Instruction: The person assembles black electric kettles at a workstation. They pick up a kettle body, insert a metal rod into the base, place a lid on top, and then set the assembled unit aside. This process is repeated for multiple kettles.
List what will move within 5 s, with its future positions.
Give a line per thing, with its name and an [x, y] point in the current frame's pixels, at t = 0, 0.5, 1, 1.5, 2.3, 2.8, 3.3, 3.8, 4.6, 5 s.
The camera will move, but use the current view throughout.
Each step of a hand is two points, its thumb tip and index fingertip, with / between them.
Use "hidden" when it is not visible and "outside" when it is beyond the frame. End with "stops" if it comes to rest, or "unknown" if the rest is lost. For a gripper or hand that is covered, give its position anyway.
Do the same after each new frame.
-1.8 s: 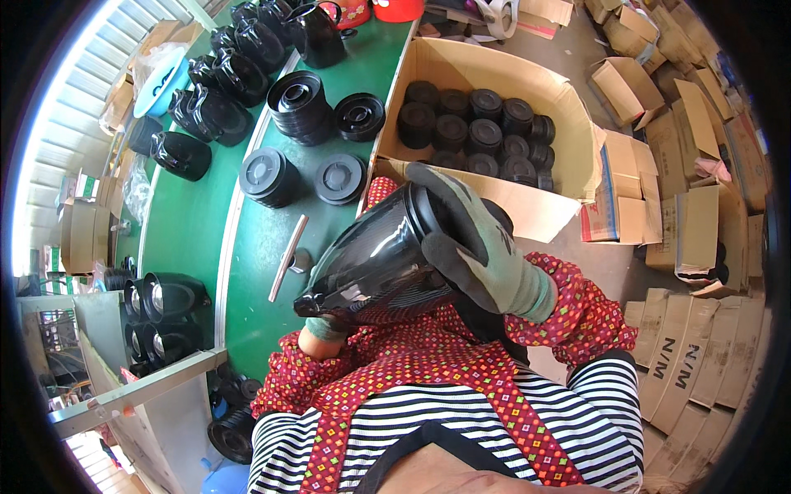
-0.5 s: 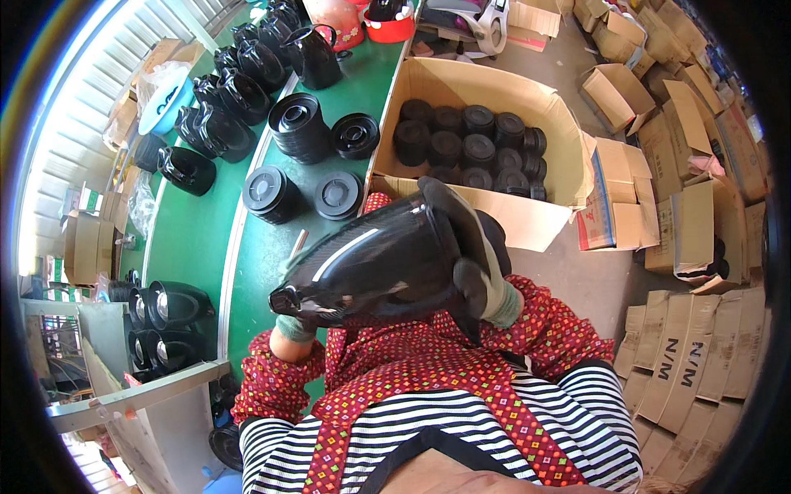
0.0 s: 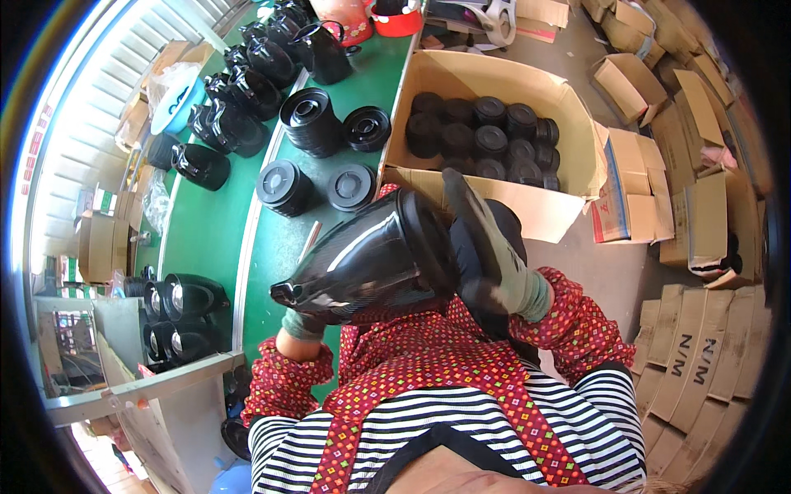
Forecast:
black kettle body: [365, 262] [395, 254] [378, 265] [431, 248] [423, 258] [420, 248] [417, 238] [417, 238] [428, 261] [416, 224]
metal T-handle wrench: [309, 243] [309, 243] [309, 243] [309, 243] [329, 197] [371, 195] [417, 194] [421, 188] [330, 233] [315, 251]
round black base lid: [430, 242] [481, 242] [448, 255] [485, 222] [420, 231] [414, 232] [409, 233] [409, 233] [429, 231] [423, 154]
left hand: [368, 290]/[363, 246] [334, 244]/[340, 219] [382, 266]/[378, 232] [393, 284]/[386, 254] [318, 261]/[311, 230] [446, 241]/[467, 196] [500, 246]/[503, 212] [325, 192]/[353, 244] [308, 259]/[316, 252] [346, 304]/[308, 263]
right hand: [461, 277]/[443, 195] [469, 216]/[442, 192] [442, 300]/[428, 214] [471, 201]/[465, 184] [438, 203]/[420, 197] [403, 191]/[387, 191] [407, 235]/[385, 224] [439, 243]/[448, 210] [447, 260]/[426, 206] [446, 157]/[436, 156]

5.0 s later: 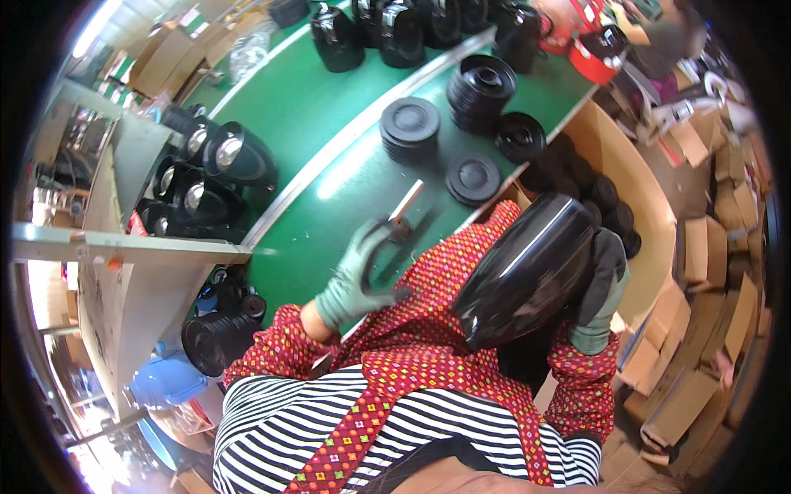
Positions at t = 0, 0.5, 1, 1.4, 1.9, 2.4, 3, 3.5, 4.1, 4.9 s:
black kettle body: [525, 272] [332, 95] [342, 69] stops
black kettle body: [241, 158] [241, 158] [241, 158] [245, 159] [422, 231] [405, 268] [362, 235] [406, 254] [456, 263] [480, 285]
metal T-handle wrench: [398, 216] [409, 202] stops
round black base lid: [409, 121] [409, 121] [409, 121] [409, 121] [409, 121] [409, 121] [409, 121] [469, 244] [542, 285] [565, 318]
left hand: [399, 290]/[391, 228] [314, 127]/[321, 127] [303, 123]/[261, 106] [260, 167]/[241, 165] [374, 283]/[364, 249] [400, 256]/[412, 223] [363, 246]/[375, 218] [403, 249]/[430, 229] [426, 262]/[411, 198] [428, 274]/[418, 200]
right hand: [594, 241]/[581, 228] [447, 205]/[439, 192] [449, 219]/[438, 213] [414, 210]/[408, 199] [447, 231]/[432, 201] [458, 261]/[427, 231] [399, 145]/[400, 98] [452, 301]/[469, 202] [536, 285]/[535, 228] [578, 326]/[566, 243]

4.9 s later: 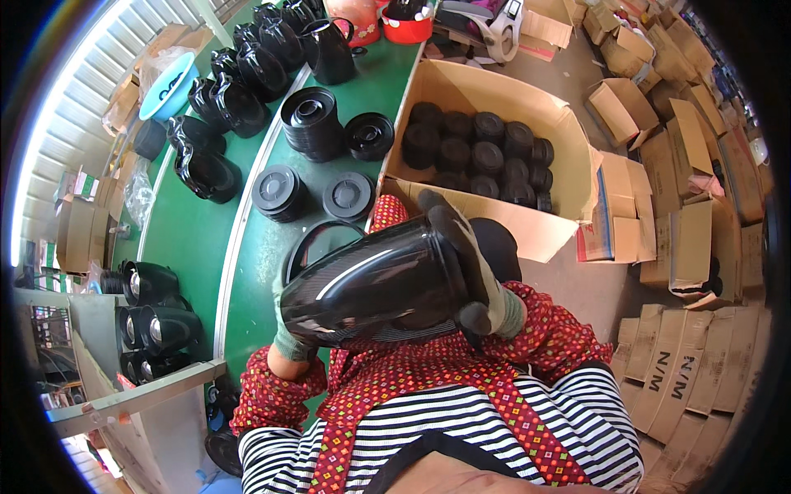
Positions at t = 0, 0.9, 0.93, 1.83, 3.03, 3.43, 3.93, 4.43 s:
black kettle body: [371, 282] [397, 286] [397, 291] [383, 322] [397, 280] [213, 261] [176, 183] [179, 172]
round black base lid: [452, 266] [463, 266] [462, 271] [441, 312] hidden hidden hidden hidden
left hand: [335, 297]/[296, 244] [357, 297]/[343, 236] [358, 290]/[345, 231] [402, 322]/[403, 278] [320, 324]/[285, 249] [188, 285]/[199, 295] [180, 184]/[178, 196] [156, 261]/[144, 266]
right hand: [462, 265]/[422, 201] [456, 228]/[421, 223] [449, 230]/[416, 233] [463, 398]/[420, 334] [422, 240]/[386, 226] [351, 228]/[336, 236] [346, 244]/[335, 252] [345, 245]/[331, 254]

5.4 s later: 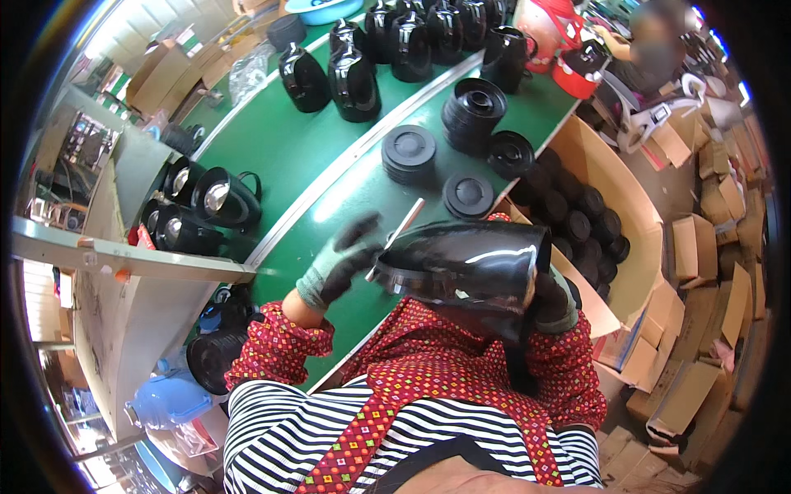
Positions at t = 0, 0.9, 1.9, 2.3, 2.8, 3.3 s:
black kettle body: [467, 272] [388, 257] [470, 292] [499, 280] [504, 282] [513, 304]
round black base lid: [468, 195] [474, 194] [548, 308] [565, 293] [567, 294] [565, 310]
left hand: [374, 251]/[374, 215] [376, 269]/[393, 246] [440, 265]/[463, 268] [442, 274]/[430, 245] [447, 288]/[437, 245] [453, 292]/[448, 248]
right hand: [535, 268]/[494, 245] [461, 212]/[472, 168] [511, 365]/[550, 281] [574, 275]/[550, 236] [563, 268]/[535, 244] [568, 266]/[524, 251]

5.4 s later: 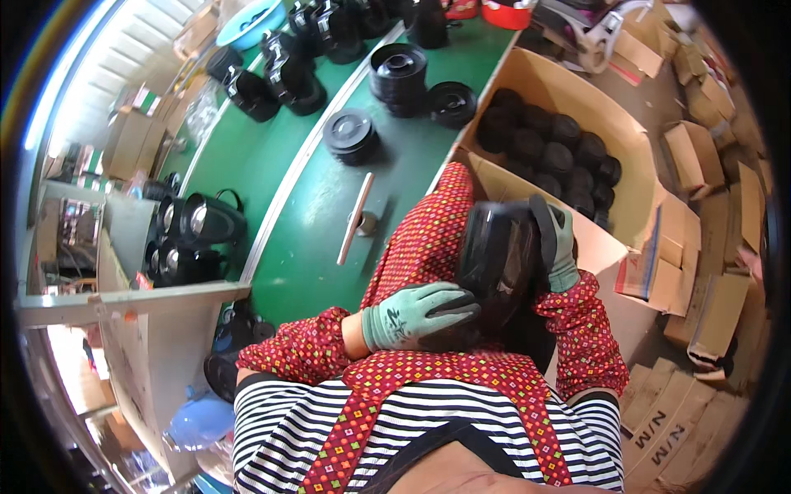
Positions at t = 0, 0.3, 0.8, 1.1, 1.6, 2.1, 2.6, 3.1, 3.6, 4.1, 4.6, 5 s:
black kettle body: [492, 272] [486, 278] [484, 215] [484, 215] [484, 215] [484, 215] [484, 215] [484, 215] [478, 219] [284, 128] [275, 110] [275, 110]
metal T-handle wrench: [357, 220] [357, 220] [431, 196] [451, 202] [487, 215] [486, 207] [476, 209] [475, 187] [378, 197] [387, 192] stops
round black base lid: [534, 241] [487, 236] [483, 220] [483, 220] [483, 220] [483, 220] [483, 220] [483, 220] [503, 171] hidden hidden hidden
left hand: [430, 324]/[462, 294] [356, 250]/[333, 203] [416, 221]/[424, 166] [511, 246]/[549, 192] [546, 284]/[567, 240] [470, 210]/[481, 204] [447, 239]/[475, 181] [447, 193]/[460, 172] [387, 240]/[367, 193] [279, 166]/[287, 164] [270, 142]/[237, 143] [229, 218]/[215, 220]
right hand: [536, 196]/[513, 206] [508, 207]/[491, 225] [466, 187]/[443, 145] [470, 187]/[458, 183] [462, 228]/[446, 200] [486, 243]/[482, 206] [465, 239]/[482, 203] [485, 239]/[495, 175] [524, 187]/[526, 177] [425, 136]/[412, 134] [436, 171]/[421, 175] [386, 183]/[378, 186]

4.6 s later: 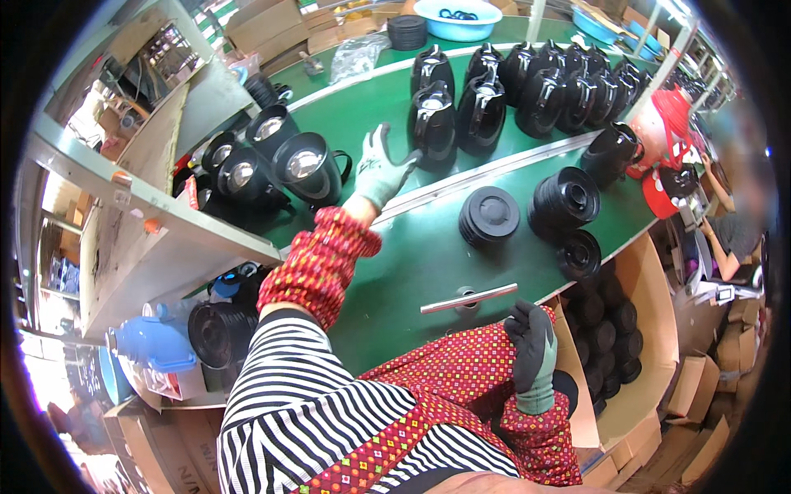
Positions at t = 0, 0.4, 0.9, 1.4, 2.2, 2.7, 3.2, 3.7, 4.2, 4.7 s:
black kettle body: [309, 169] [307, 170] [464, 290] [439, 335] [412, 308] [468, 355] [515, 377] [507, 379] [520, 398] [520, 406]
round black base lid: [492, 212] [492, 212] [492, 212] [492, 212] [493, 260] [541, 381] [573, 406] [558, 412] [561, 427] [558, 428]
left hand: [411, 154]/[380, 127] [319, 189]/[303, 179] [428, 340]/[433, 324] [410, 319]/[428, 272] [406, 303]/[427, 293] [441, 353]/[461, 333] [468, 348]/[477, 303] [467, 346]/[478, 307] [484, 362]/[499, 324] [489, 385]/[512, 345]
right hand: [535, 313]/[519, 302] [503, 308]/[489, 297] [488, 292]/[481, 265] [506, 339]/[475, 315] [474, 284]/[506, 223] [506, 417]/[553, 341] [583, 417]/[597, 348] [579, 396]/[569, 351] [594, 416]/[589, 362] [586, 402]/[565, 362]

